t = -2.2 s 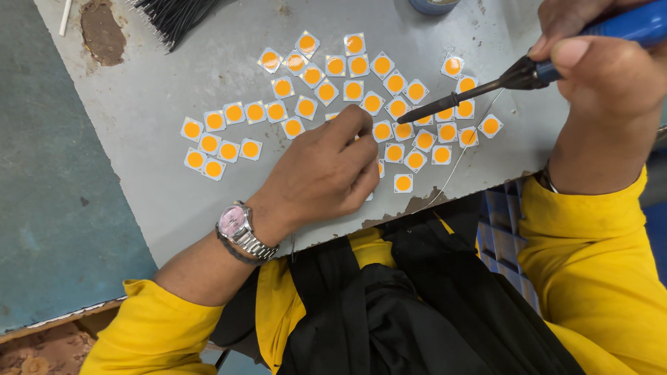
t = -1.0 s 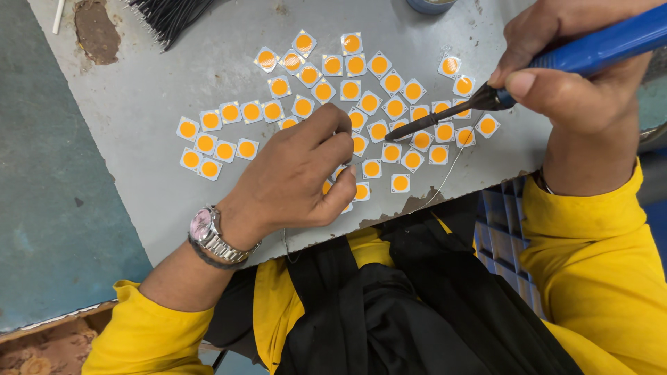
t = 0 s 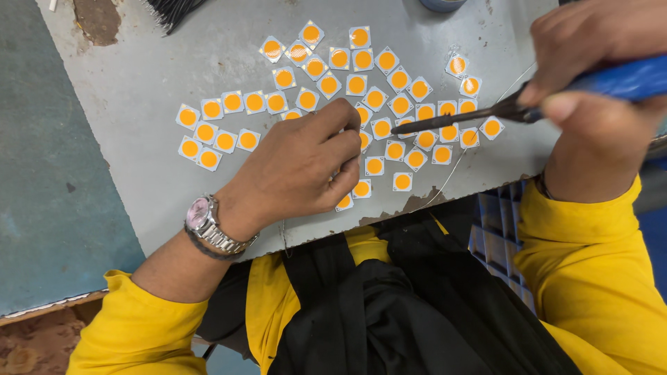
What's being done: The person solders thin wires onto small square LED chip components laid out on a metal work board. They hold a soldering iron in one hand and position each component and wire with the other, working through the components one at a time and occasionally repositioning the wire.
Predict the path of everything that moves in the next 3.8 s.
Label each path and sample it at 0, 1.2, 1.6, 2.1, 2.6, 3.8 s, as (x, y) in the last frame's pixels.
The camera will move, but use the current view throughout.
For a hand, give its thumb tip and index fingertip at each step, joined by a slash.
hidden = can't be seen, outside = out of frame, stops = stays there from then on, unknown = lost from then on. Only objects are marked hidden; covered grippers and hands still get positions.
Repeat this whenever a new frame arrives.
blue soldering iron: (542, 102) (520, 90) (519, 94) (523, 110) (520, 110) (499, 80)
thin silver solder wire: (285, 231) (280, 221) (281, 218) (284, 226) (284, 226) (273, 197)
left hand: (353, 159)/(347, 153) (337, 150)/(331, 146) (341, 148)/(335, 144) (350, 169)/(346, 161) (349, 165)/(343, 157) (321, 126)/(315, 119)
right hand: (543, 109)/(538, 93) (499, 98)/(499, 68) (497, 102)/(492, 77) (510, 113)/(510, 98) (502, 115)/(500, 99) (463, 88)/(470, 67)

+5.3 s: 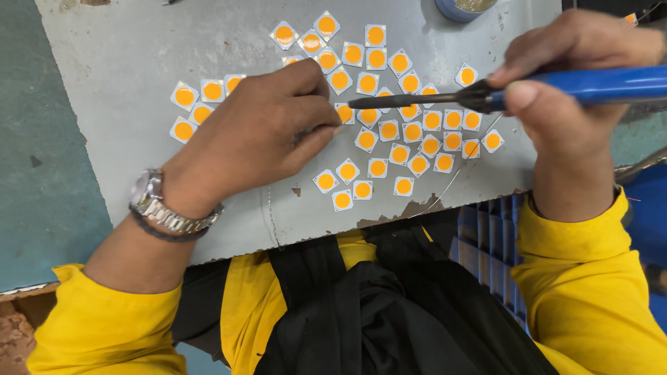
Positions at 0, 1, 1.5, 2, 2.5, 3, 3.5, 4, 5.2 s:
blue soldering iron: (511, 94) (511, 100) (538, 53) outside (506, 24) (504, 28) (503, 29) (498, 49) (515, 47)
thin silver solder wire: (270, 198) (272, 201) (271, 179) (270, 146) (274, 151) (277, 152) (278, 151) (268, 156) (284, 160)
left hand: (331, 134)/(330, 123) (336, 125)/(332, 117) (307, 75)/(297, 78) (345, 29)/(337, 23) (350, 56)/(341, 50) (351, 51)/(346, 44) (353, 51)/(346, 43) (336, 61)/(327, 59) (359, 67)/(353, 61)
right hand: (503, 89)/(506, 77) (523, 88)/(522, 75) (571, 40)/(557, 38) (568, 12)/(559, 21) (522, 1)/(511, 12) (525, 14)/(513, 23) (532, 30)/(520, 32) (521, 41)/(516, 41) (534, 44)/(527, 48)

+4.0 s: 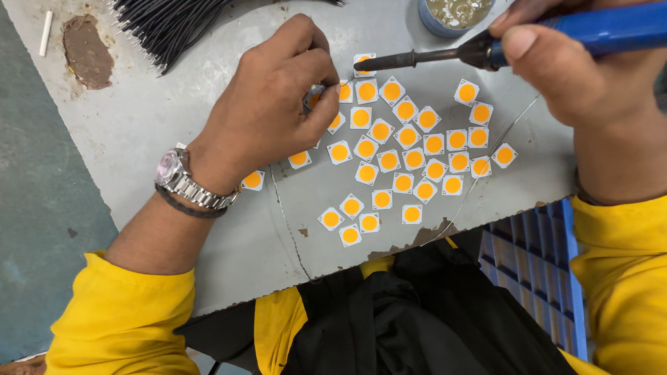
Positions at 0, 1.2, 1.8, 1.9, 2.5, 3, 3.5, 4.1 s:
blue soldering iron: (505, 49) (524, 46) (519, 31) (516, 33) (519, 34) (516, 59) (509, 61) (506, 73)
thin silver solder wire: (277, 194) (294, 195) (281, 194) (281, 195) (281, 202) (276, 202) (278, 203) (279, 213)
left hand: (331, 90)/(322, 90) (356, 92)/(350, 87) (326, 86)/(321, 85) (326, 86)/(319, 85) (333, 98)/(331, 86) (339, 111)/(330, 101) (339, 114)/(328, 109) (331, 118)/(318, 119)
right hand: (531, 39)/(525, 37) (545, 41)/(539, 44) (555, 30)/(543, 28) (543, 31)/(532, 25) (556, 35)/(550, 33) (545, 57)/(543, 55) (545, 64)/(542, 59) (522, 71)/(517, 63)

